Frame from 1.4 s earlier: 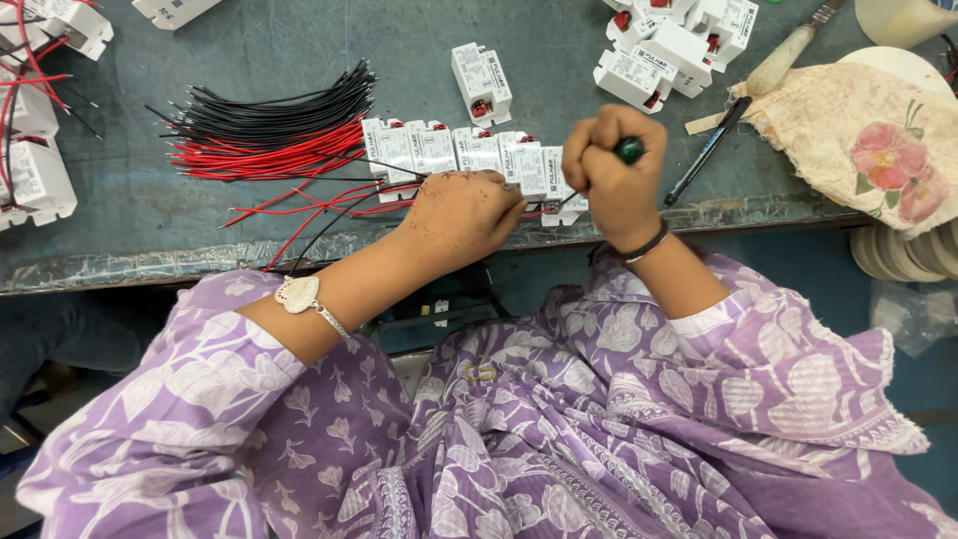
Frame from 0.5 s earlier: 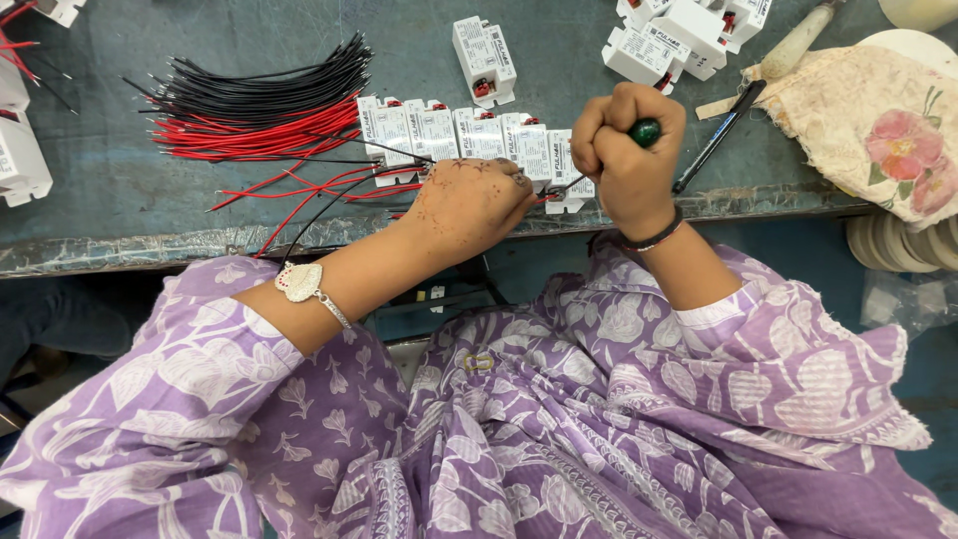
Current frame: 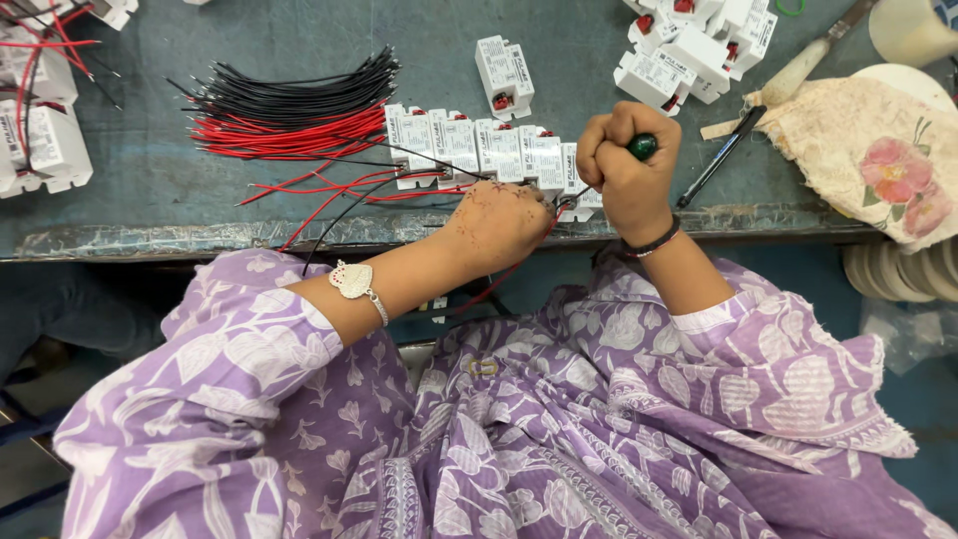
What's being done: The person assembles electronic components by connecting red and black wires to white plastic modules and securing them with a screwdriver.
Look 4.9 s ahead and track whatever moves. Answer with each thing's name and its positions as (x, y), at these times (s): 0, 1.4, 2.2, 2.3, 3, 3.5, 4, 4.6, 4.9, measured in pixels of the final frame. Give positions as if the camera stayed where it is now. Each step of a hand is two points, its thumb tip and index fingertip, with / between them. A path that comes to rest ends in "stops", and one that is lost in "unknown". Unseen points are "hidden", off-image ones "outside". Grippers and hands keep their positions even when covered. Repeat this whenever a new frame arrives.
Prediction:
green-handled screwdriver: (618, 165) (505, 207) (556, 142) (557, 138) (557, 172) (700, 103) (706, 95) (737, 60) (716, 73)
bunch of wired white modules: (489, 156) (493, 155) (506, 161) (508, 162) (480, 140) (287, 4) outside hidden hidden
white plastic module: (504, 76) (504, 76) (504, 76) (504, 76) (504, 76) (504, 76) (504, 76) (504, 76) (504, 109)
left hand: (539, 226)/(532, 225) (398, 188)/(374, 166) (485, 118)/(505, 108) (488, 146)/(519, 102) (515, 168)/(513, 167) outside outside outside (592, 119)/(582, 18)
right hand: (605, 152)/(631, 156) (494, 210)/(474, 175) (521, 140)/(519, 133) (522, 133)/(518, 123) (507, 151)/(512, 125) (659, 43)/(653, 60) (665, 36)/(667, 61) (687, 83)/(730, 39) (672, 108)/(717, 48)

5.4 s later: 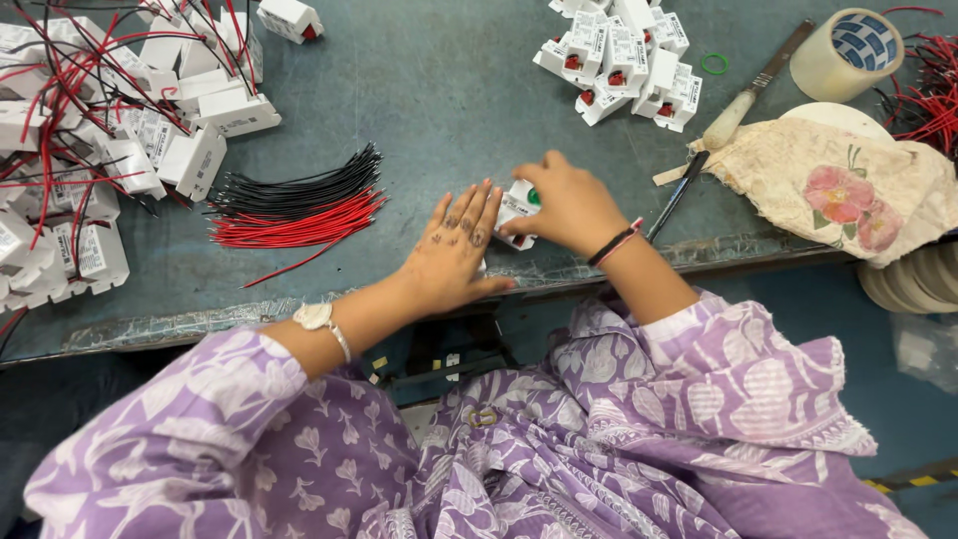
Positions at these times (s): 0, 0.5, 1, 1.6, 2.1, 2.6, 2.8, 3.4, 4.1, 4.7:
green-handled screwdriver: (534, 196) (506, 217) (514, 202) (501, 203) (561, 127) (603, 106) (598, 116) (569, 174) (563, 173) (490, 160)
white plastic module: (468, 218) (468, 263) (451, 252) (440, 254) (447, 257) (467, 262) (466, 261) (458, 267) (427, 264) (471, 282)
white plastic module: (516, 217) (485, 224) (481, 231) (469, 238) (475, 239) (492, 238) (491, 238) (484, 240) (463, 245) (468, 249)
white plastic module: hidden hidden (499, 214) (491, 227) (509, 224) (509, 224) (509, 224) (509, 224) (493, 227) (451, 216)
white plastic module: (602, 102) (602, 102) (602, 102) (602, 102) (592, 99) (583, 96) (570, 130) (551, 207) (530, 207) (438, 182)
left hand: (509, 286)/(493, 191) (500, 282)/(468, 187) (482, 265)/(446, 162) (449, 279)/(456, 198) (456, 281)/(464, 198) (489, 299)/(516, 218) (484, 304)/(515, 224) (482, 305)/(511, 227) (425, 249)/(478, 199) (498, 299)/(485, 188)
right hand: (511, 231)/(522, 175) (485, 244)/(492, 189) (489, 209)/(500, 183) (492, 213)/(491, 197) (542, 135)/(545, 123) (609, 112)/(588, 79) (574, 145)/(580, 104) (561, 191)/(549, 184) (536, 212)/(533, 172) (472, 170)/(465, 151)

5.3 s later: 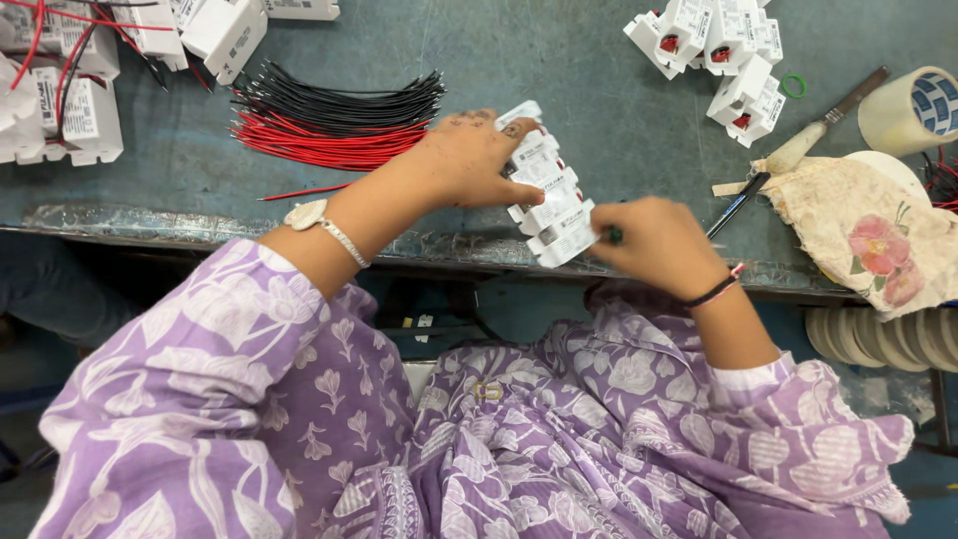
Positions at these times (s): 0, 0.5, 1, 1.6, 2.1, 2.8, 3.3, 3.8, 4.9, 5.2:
green-handled screwdriver: (611, 234) (661, 155) (650, 134) (653, 134) (554, 192) (545, 196) (588, 146) (599, 172) (575, 200) (579, 193)
white plastic module: (564, 237) (617, 194) stops
white plastic module: (549, 202) (578, 194) stops
white plastic module: (534, 165) (538, 194) stops
white plastic module: (521, 129) (502, 194) (503, 185) stops
red wire: hidden hidden hidden (435, 139) (409, 186) (407, 207) (404, 217) stops
red wire: hidden hidden hidden hidden hidden hidden (444, 102) (447, 190) (432, 203) (429, 208)
left hand: (538, 204)/(531, 120) (466, 198)/(479, 147) (386, 176)/(379, 143) (451, 144)/(443, 132) (467, 221)/(451, 206) (479, 225)/(474, 208) (460, 120)/(430, 119) (522, 217)/(499, 220) (496, 228)/(484, 223) (494, 230)/(485, 225)
right hand: (593, 244)/(605, 233) (634, 173)/(652, 160) (604, 137)/(634, 143) (613, 103)/(638, 145) (603, 108)/(595, 178) (579, 127)/(570, 189) (639, 85)/(623, 146) (641, 96)/(635, 166) (607, 136)/(593, 196) (615, 125)/(601, 189)

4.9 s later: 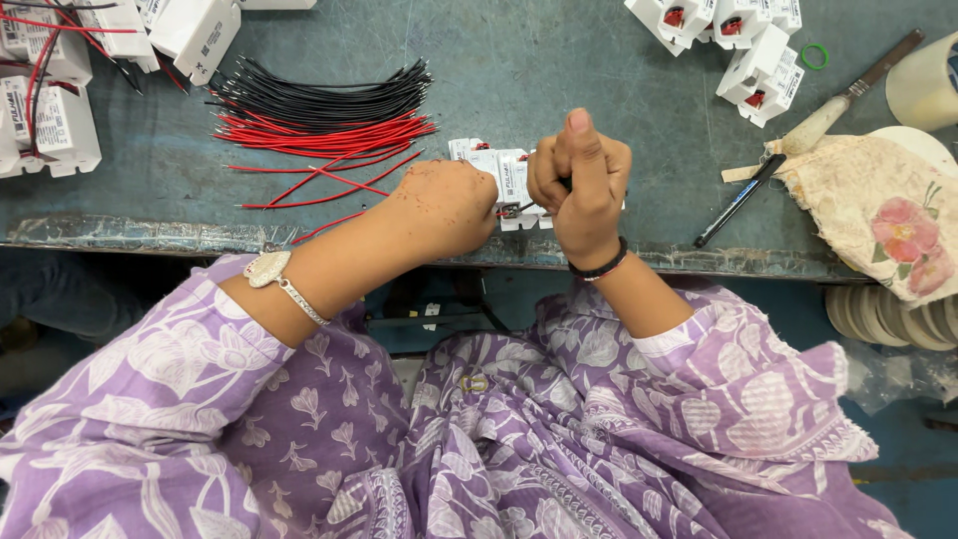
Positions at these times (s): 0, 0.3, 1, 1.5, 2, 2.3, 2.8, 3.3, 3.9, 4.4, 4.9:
green-handled screwdriver: (560, 187) (564, 180) (559, 185) (607, 165) (627, 144) (637, 176) (615, 193) (611, 194) (602, 182) (693, 146) (672, 141)
red wire: (404, 196) (402, 201) (423, 213) stops
red wire: hidden hidden (361, 151) (372, 153) (471, 217) (463, 210) (466, 207) (463, 218) (458, 230) (489, 211) (489, 211)
red wire: hidden hidden hidden hidden hidden hidden hidden hidden hidden (344, 158) (478, 124)
left hand: (483, 215)/(471, 210) (482, 218)/(474, 212) (394, 175)/(381, 156) (409, 150)/(398, 143) (550, 232)/(543, 222) (548, 223)/(538, 215) (542, 220)/(530, 213) (524, 229)/(533, 222) (540, 224)/(546, 217) (402, 117)/(401, 96) (505, 127)/(507, 117)
right hand: (591, 117)/(580, 182) (600, 105)/(589, 174) (577, 112)/(577, 183) (672, 82)/(644, 165) (659, 71)/(639, 144) (684, 85)/(677, 170) (647, 106)/(647, 182) (640, 118)/(642, 187) (635, 101)/(634, 167) (773, 76)/(728, 151) (702, 56)/(693, 136)

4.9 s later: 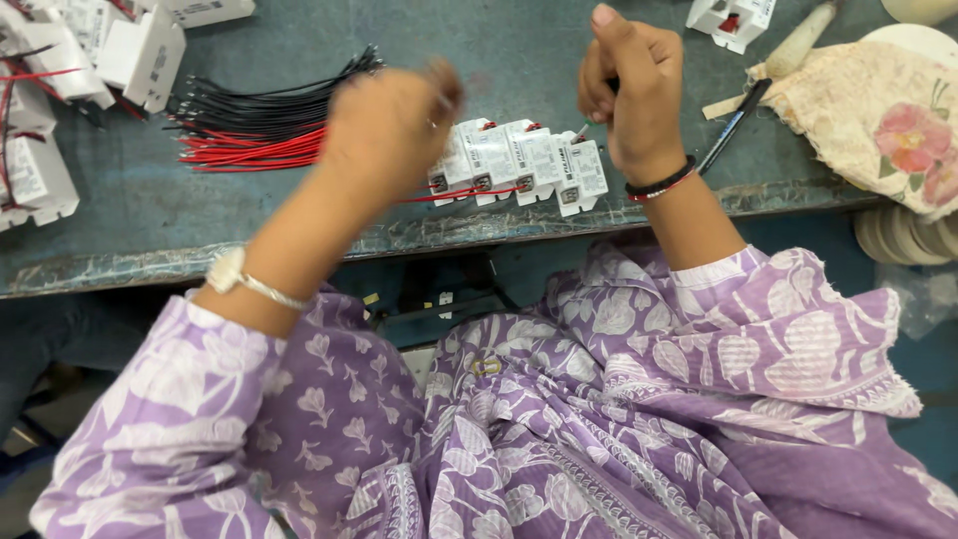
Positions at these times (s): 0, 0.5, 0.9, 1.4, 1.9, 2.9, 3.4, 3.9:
green-handled screwdriver: (603, 102) (614, 154) (615, 159) (610, 166) (593, 174) (595, 178) (553, 152) (501, 161)
red wire: (404, 120) (438, 221) (438, 210) (434, 209) (450, 215) stops
black wire: hidden hidden hidden hidden hidden (301, 30) (391, 122) (371, 171)
left hand: (444, 117)/(446, 106) (541, 217)/(527, 209) (529, 215)/(525, 209) (531, 214)/(537, 205) (524, 196)/(506, 181) (326, 18)/(319, 14) (414, 130)/(404, 118) (391, 204)/(380, 197)
right hand: (612, 10)/(624, 93) (631, 65)/(652, 136) (648, 71)/(658, 138) (638, 89)/(642, 154) (605, 94)/(619, 163) (592, 102)/(608, 169) (588, 49)/(596, 124) (523, 67)/(537, 137)

